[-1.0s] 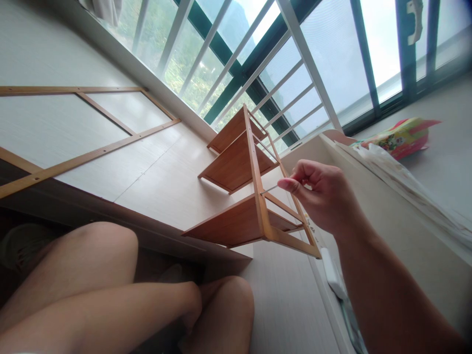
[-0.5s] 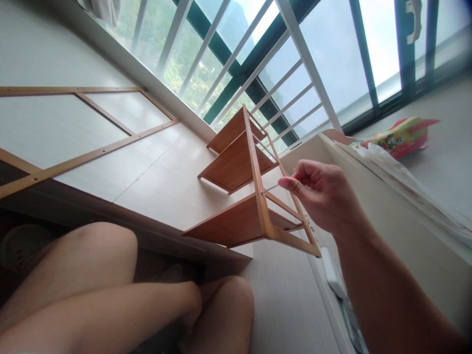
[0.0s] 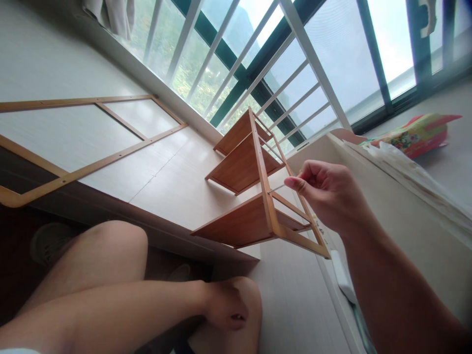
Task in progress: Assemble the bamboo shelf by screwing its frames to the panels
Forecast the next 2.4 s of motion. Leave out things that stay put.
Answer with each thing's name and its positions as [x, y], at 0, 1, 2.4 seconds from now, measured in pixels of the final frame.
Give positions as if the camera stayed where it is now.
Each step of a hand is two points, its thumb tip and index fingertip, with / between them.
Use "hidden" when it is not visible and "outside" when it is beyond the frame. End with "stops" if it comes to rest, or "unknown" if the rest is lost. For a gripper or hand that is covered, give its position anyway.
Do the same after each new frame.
left hand: [242, 330]/[234, 325] [230, 221]/[227, 225] [229, 221]/[226, 226]
right hand: [281, 183]/[306, 194] [291, 187]/[282, 191] [287, 188]/[286, 191]

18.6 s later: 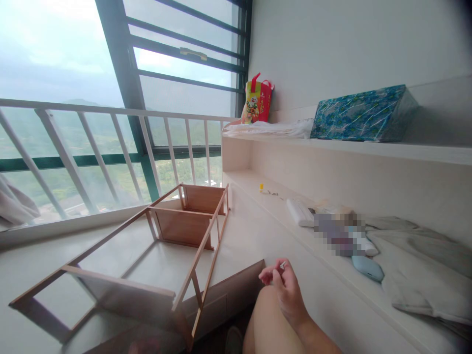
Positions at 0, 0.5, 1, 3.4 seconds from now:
small metal hex key: [280, 267] [279, 202] hidden hidden
right hand: [275, 268]/[276, 272] [277, 206]/[281, 203] [282, 198]/[283, 197] outside

